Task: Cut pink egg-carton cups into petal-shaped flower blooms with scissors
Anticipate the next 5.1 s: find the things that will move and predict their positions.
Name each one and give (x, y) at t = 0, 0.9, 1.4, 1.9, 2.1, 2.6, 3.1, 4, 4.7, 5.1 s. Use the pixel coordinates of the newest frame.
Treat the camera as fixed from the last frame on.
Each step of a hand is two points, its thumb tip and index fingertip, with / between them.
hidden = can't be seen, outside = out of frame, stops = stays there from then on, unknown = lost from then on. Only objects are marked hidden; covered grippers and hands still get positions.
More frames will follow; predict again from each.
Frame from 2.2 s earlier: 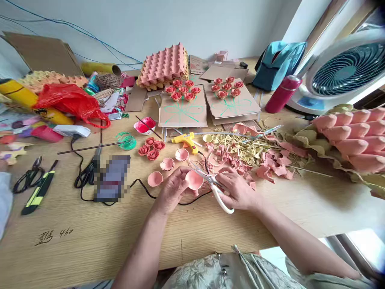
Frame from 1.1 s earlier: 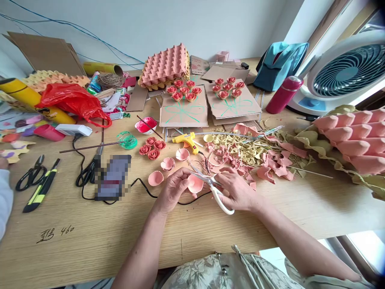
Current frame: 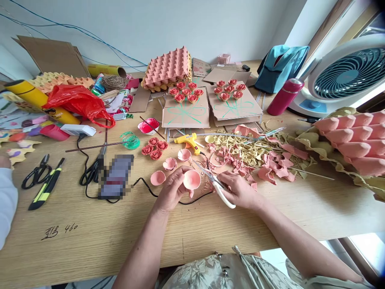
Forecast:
white-handled scissors: (216, 184) (220, 170) (231, 163) (224, 168) (222, 170) (227, 171) (228, 170) (217, 189) (217, 190) (218, 193)
pink egg-carton cup: (192, 180) (193, 173) (209, 184) (208, 193) (208, 195) (207, 190) (207, 185) (196, 184) (195, 187) (195, 188)
left hand: (184, 174)/(194, 173) (187, 170)/(196, 167) (201, 177)/(209, 179) (206, 184)/(205, 190) (205, 183)/(203, 190) (201, 176)/(201, 183) (208, 185)/(205, 186) (207, 189)/(198, 190) (205, 193)/(195, 189) (204, 195)/(195, 193)
right hand: (214, 187)/(224, 192) (221, 185)/(218, 183) (218, 184)/(221, 173) (214, 193)/(217, 181) (214, 195)/(216, 182) (214, 194)/(218, 180) (215, 191)/(220, 180) (219, 199)/(220, 191) (220, 200)/(222, 194) (220, 201)/(223, 197)

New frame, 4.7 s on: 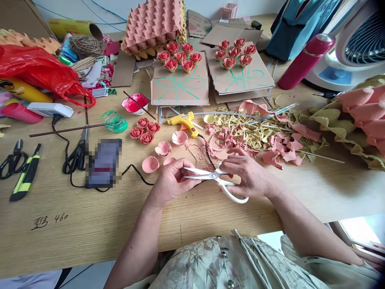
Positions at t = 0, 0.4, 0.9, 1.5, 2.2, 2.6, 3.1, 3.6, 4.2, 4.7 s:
white-handled scissors: (217, 177) (218, 181) (218, 170) (225, 152) (227, 150) (222, 154) (213, 167) stops
pink egg-carton cup: (191, 175) (191, 177) (197, 172) (204, 169) (199, 162) (194, 159) (187, 160) (190, 163) stops
left hand: (203, 181)/(192, 177) (202, 185)/(192, 181) (200, 179)/(190, 177) (206, 178)/(204, 179) (204, 172)/(199, 151) (192, 164)/(198, 151) (200, 168)/(185, 153) (200, 167)/(188, 155) (203, 170)/(188, 157) (203, 171)/(189, 158)
right hand: (220, 188)/(223, 181) (221, 189)/(224, 185) (217, 179)/(228, 179) (216, 175)/(218, 166) (217, 170)/(218, 163) (214, 172)/(219, 169) (212, 175)/(225, 179) (211, 177)/(217, 175) (214, 177)/(219, 172) (214, 177)/(221, 175)

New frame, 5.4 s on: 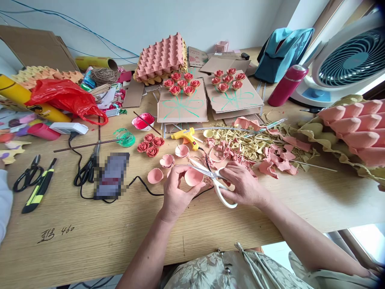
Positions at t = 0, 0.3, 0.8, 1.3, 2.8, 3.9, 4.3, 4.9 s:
white-handled scissors: (216, 180) (215, 175) (222, 160) (227, 155) (224, 159) (219, 167) (217, 178) (212, 177)
pink egg-carton cup: (194, 177) (193, 173) (207, 178) (207, 175) (202, 176) (177, 169) stops
left hand: (204, 182)/(191, 171) (203, 181)/(191, 166) (211, 186)/(207, 170) (210, 183)/(207, 166) (211, 185)/(203, 163) (185, 176)/(173, 158) (186, 181)/(178, 164) (186, 176)/(178, 159)
right hand: (216, 187)/(226, 188) (215, 182)/(225, 185) (213, 179)/(217, 171) (216, 173)/(221, 166) (213, 182)/(216, 171) (218, 184)/(213, 180) (216, 191)/(218, 193) (214, 183)/(222, 187)

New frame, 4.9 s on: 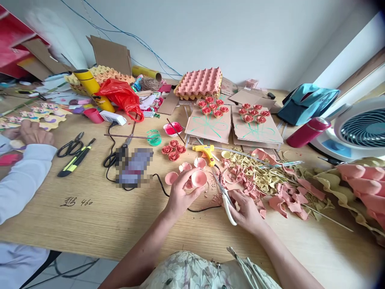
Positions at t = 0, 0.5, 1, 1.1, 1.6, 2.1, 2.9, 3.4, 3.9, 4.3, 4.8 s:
white-handled scissors: (224, 196) (230, 191) (228, 192) (227, 194) (234, 188) (223, 193) (226, 195) (222, 193) stops
pink egg-carton cup: (199, 178) (201, 178) (203, 171) (202, 173) (210, 181) (207, 177) (204, 180) (207, 179) (207, 182) stops
left hand: (203, 187)/(200, 170) (206, 186)/(201, 171) (210, 179)/(201, 165) (210, 180)/(200, 167) (217, 188)/(210, 174) (209, 185)/(208, 170) (199, 181)/(209, 177) (203, 181)/(209, 175) (204, 182)/(207, 174) (207, 187)/(210, 178) (203, 180)/(208, 175)
right hand: (225, 202)/(232, 208) (228, 197)/(232, 203) (226, 198)/(229, 205) (226, 199)/(229, 205) (229, 196)/(229, 201) (222, 198)/(227, 205) (232, 199)/(220, 208) (222, 198)/(228, 202) (219, 201)/(224, 198) (219, 204)/(224, 198) (221, 200)/(224, 198)

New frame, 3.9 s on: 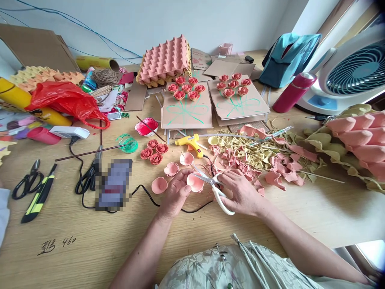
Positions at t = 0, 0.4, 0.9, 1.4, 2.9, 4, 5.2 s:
pink egg-carton cup: (195, 182) (198, 185) (196, 183) (198, 181) (198, 190) (194, 178) (198, 184)
left hand: (191, 185)/(194, 173) (195, 189)/(198, 176) (190, 183)/(196, 173) (198, 190)/(200, 174) (193, 196)/(200, 183) (196, 186)/(196, 168) (202, 194)/(199, 174)
right hand: (214, 196)/(219, 190) (215, 198)/(219, 190) (216, 195)/(219, 190) (218, 193)/(222, 190) (219, 201)/(227, 199) (219, 190)/(226, 191) (218, 197)/(224, 192)

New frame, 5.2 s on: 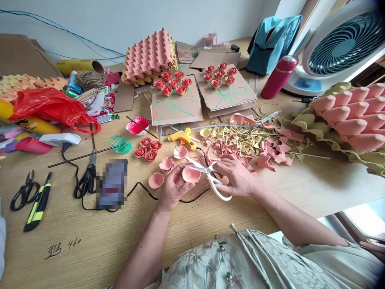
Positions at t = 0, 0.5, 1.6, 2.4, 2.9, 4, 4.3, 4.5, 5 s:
white-handled scissors: (211, 174) (211, 174) (211, 176) (212, 176) (218, 167) (214, 170) stops
pink egg-carton cup: (191, 174) (190, 175) (191, 178) (189, 179) (186, 175) (181, 170) stops
left hand: (195, 183)/(192, 165) (192, 185)/(192, 165) (194, 188)/(196, 169) (191, 190)/(194, 171) (191, 186)/(188, 166) (192, 175)/(183, 160) (189, 174)/(182, 156) (188, 172)/(179, 157) (190, 172)/(177, 162)
right hand: (212, 184)/(217, 179) (213, 183)/(220, 181) (211, 188)/(217, 181) (214, 183)/(222, 183) (215, 174)/(219, 176) (212, 179)/(217, 182) stops

